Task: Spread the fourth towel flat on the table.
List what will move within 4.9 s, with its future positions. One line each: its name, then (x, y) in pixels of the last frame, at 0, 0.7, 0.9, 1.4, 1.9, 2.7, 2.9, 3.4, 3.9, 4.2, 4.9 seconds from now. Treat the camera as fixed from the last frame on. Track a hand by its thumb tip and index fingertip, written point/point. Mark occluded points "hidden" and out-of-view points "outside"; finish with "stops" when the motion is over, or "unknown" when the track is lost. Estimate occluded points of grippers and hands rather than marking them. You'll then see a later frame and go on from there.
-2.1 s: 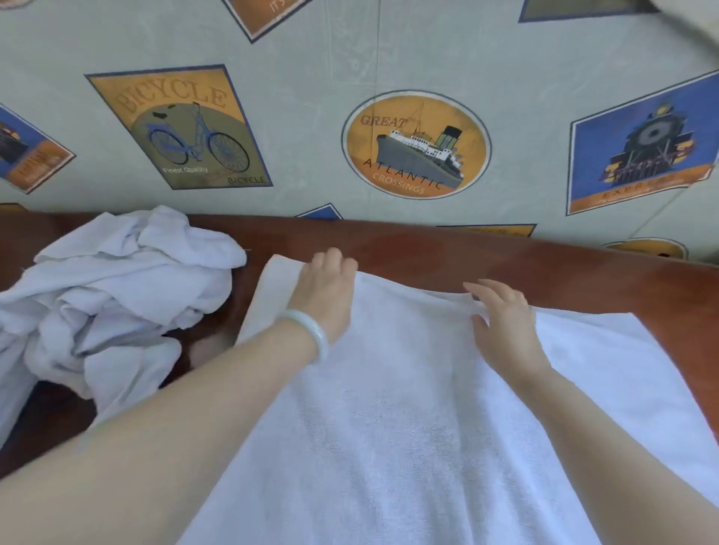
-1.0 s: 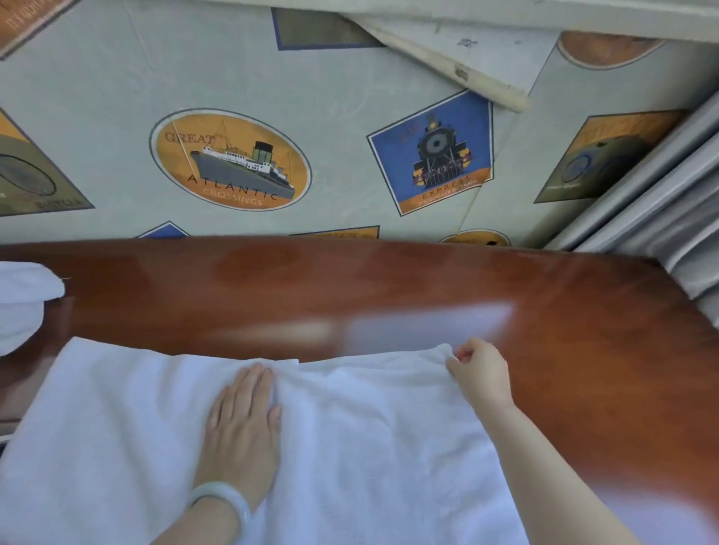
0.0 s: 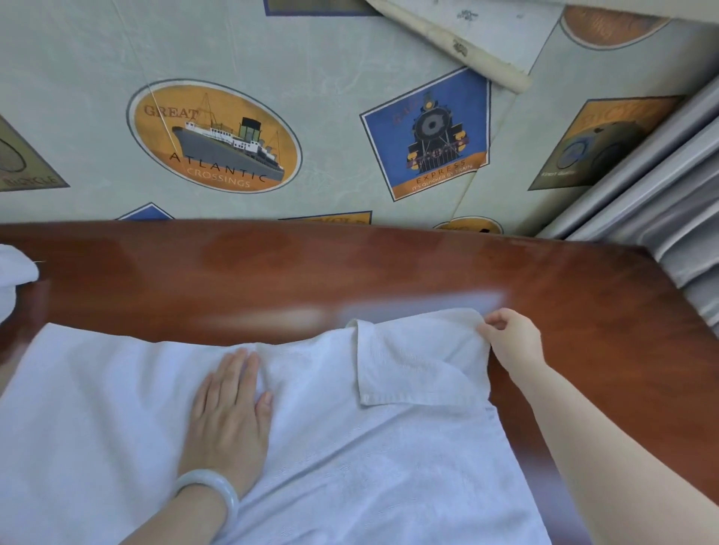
white bath towel: (281, 449) (318, 438) (315, 441) (316, 439) (337, 428) (341, 417) (339, 418) (334, 388) (328, 371) (325, 369) (361, 368)
left hand: (264, 387)/(248, 368) (331, 389)/(338, 366) (353, 396)/(351, 365) (355, 412)/(366, 379) (375, 355)/(388, 309) (352, 337)/(341, 340) (346, 345)/(334, 341) (338, 300)/(327, 296) (312, 274)/(316, 264) (441, 353)/(450, 323) (458, 325)/(470, 301)
right hand: (479, 323)/(483, 325) (522, 429)/(543, 438) (548, 436)/(563, 442) (479, 322)/(478, 309) (482, 348)/(474, 357) (481, 335)/(484, 341) (475, 342)/(483, 342) (497, 298)/(504, 304) (482, 282)/(490, 280) (511, 363)/(517, 359) (508, 415)/(524, 429)

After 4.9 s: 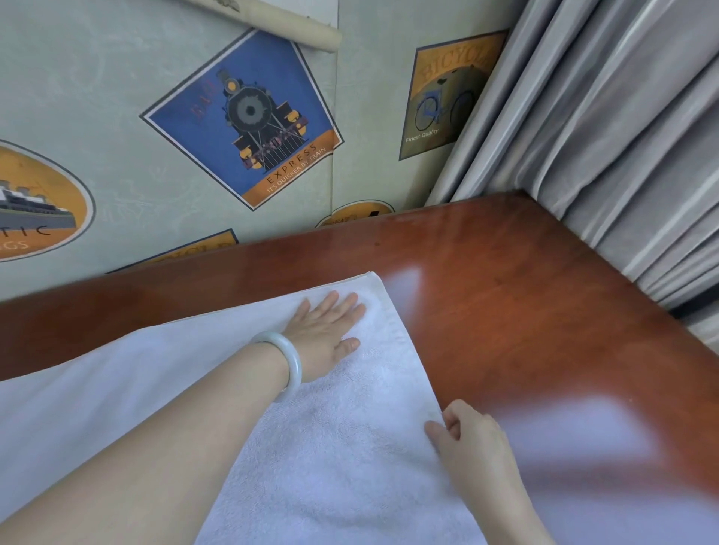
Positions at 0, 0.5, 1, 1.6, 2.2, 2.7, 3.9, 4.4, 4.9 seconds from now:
white bath towel: (242, 438) (242, 441) (245, 454) (265, 495) outside (281, 532) (242, 533) (250, 508) (247, 519)
left hand: (354, 335)/(363, 302) (363, 346)/(362, 300) (362, 348)/(362, 304) outside/(112, 519) outside outside outside outside (218, 456)/(208, 403)
right hand: (429, 423)/(446, 436) (430, 440)/(459, 452) (469, 433)/(490, 459) (391, 430)/(416, 396) (303, 455)/(293, 423) (232, 453)/(239, 387) (283, 368)/(310, 326) (221, 433)/(227, 374) (376, 352)/(384, 318)

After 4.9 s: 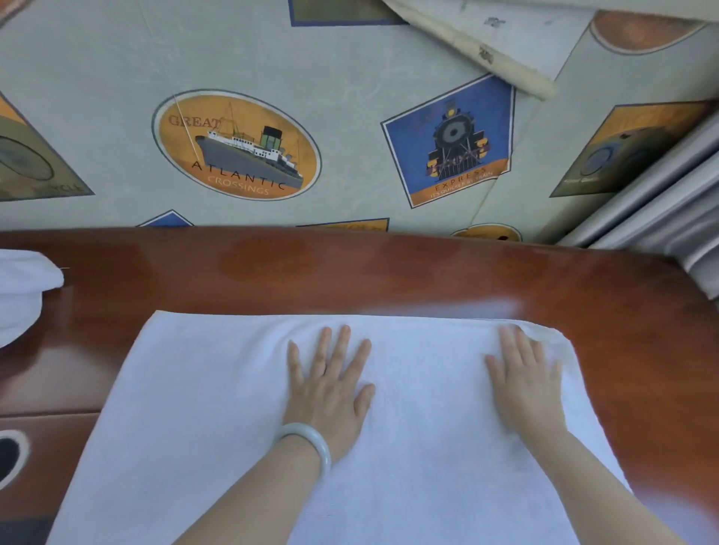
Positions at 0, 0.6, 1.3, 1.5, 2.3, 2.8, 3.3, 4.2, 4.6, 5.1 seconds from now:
white bath towel: (354, 444) (359, 456) (359, 456) (359, 456) (332, 481) (335, 487) (333, 485) (349, 528) stops
left hand: (363, 385)/(358, 345) (278, 348)/(264, 311) (320, 453)/(313, 401) (274, 432)/(262, 382) (393, 509)/(387, 454) (426, 483)/(411, 430) (425, 479)/(415, 417) (238, 468)/(216, 414) (208, 429)/(197, 385) outside/(242, 512)
right hand: (494, 356)/(506, 332) (464, 333)/(477, 307) (377, 420)/(387, 377) (433, 433)/(451, 386) (635, 490)/(623, 471) (618, 486)/(616, 494) (629, 473)/(635, 494) (502, 466)/(526, 428) (480, 427)/(491, 389) outside/(430, 481)

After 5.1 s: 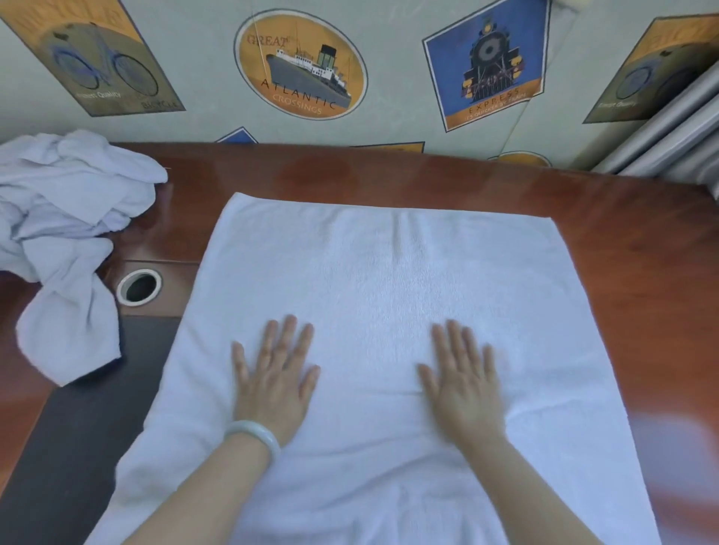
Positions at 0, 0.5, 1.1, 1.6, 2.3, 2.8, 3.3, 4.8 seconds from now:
white bath towel: (382, 376) (382, 376) (382, 376) (382, 376) (382, 376) (364, 416) (336, 449) (370, 459)
left hand: (311, 372)/(303, 334) (359, 430)/(351, 396) outside/(442, 514) (370, 492)/(349, 433) outside/(237, 514) outside outside outside/(421, 502)
right hand: (425, 367)/(441, 328) (482, 435)/(498, 390) outside/(614, 542) outside/(567, 495) (306, 509)/(302, 445) (160, 465)/(169, 408) (147, 475)/(164, 415) outside/(513, 521)

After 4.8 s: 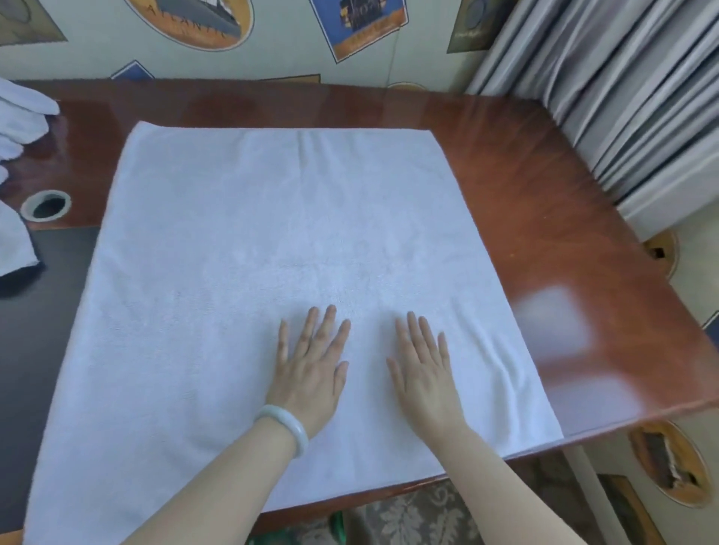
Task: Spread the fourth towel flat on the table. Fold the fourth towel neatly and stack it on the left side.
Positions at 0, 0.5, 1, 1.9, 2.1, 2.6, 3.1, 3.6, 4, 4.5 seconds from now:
white bath towel: (286, 315) (286, 315) (286, 315) (286, 315) (286, 315) (286, 315) (304, 314) (304, 304) (308, 277) (307, 266)
left hand: (339, 362)/(337, 327) (345, 353)/(340, 323) (294, 289)/(287, 259) (172, 313)/(153, 284) (287, 354)/(281, 328) (305, 356)/(298, 331) (249, 391)/(238, 389) (210, 449)/(219, 433) (226, 417)/(207, 330) (156, 396)/(192, 382)
right hand: (393, 355)/(404, 320) (426, 336)/(445, 304) (364, 289)/(377, 259) (418, 274)/(434, 249) (377, 303)/(390, 271) (521, 390)/(531, 361) (351, 392)/(364, 345) (409, 411)/(393, 366) (391, 376)/(386, 316) (475, 361)/(439, 361)

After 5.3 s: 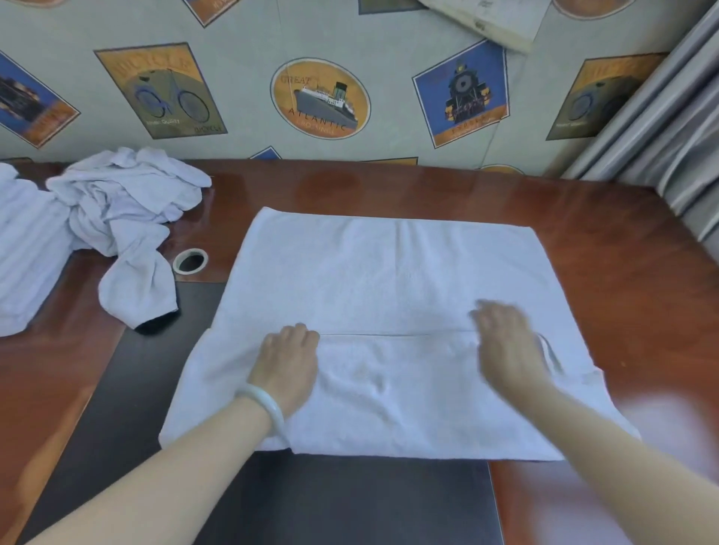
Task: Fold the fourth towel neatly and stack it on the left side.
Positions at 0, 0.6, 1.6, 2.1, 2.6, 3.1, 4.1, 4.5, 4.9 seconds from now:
white bath towel: (393, 343) (412, 402) (402, 364) (408, 348) (381, 304) (369, 309) (358, 302) (331, 300) (328, 317)
left hand: (306, 363)/(309, 345) (342, 485)/(344, 437) (261, 307)/(241, 287) (253, 303)/(236, 299) (251, 286)/(241, 287) (257, 250)/(256, 259) (242, 270)/(239, 272) (226, 331)/(224, 338) (208, 348)/(201, 372)
right hand: (497, 344)/(482, 319) (458, 459)/(447, 422) (443, 309)/(438, 283) (409, 292)/(406, 290) (420, 293)/(430, 288) (410, 258)/(410, 257) (264, 260)/(264, 240) (251, 267)/(253, 245) (249, 266)/(252, 246)

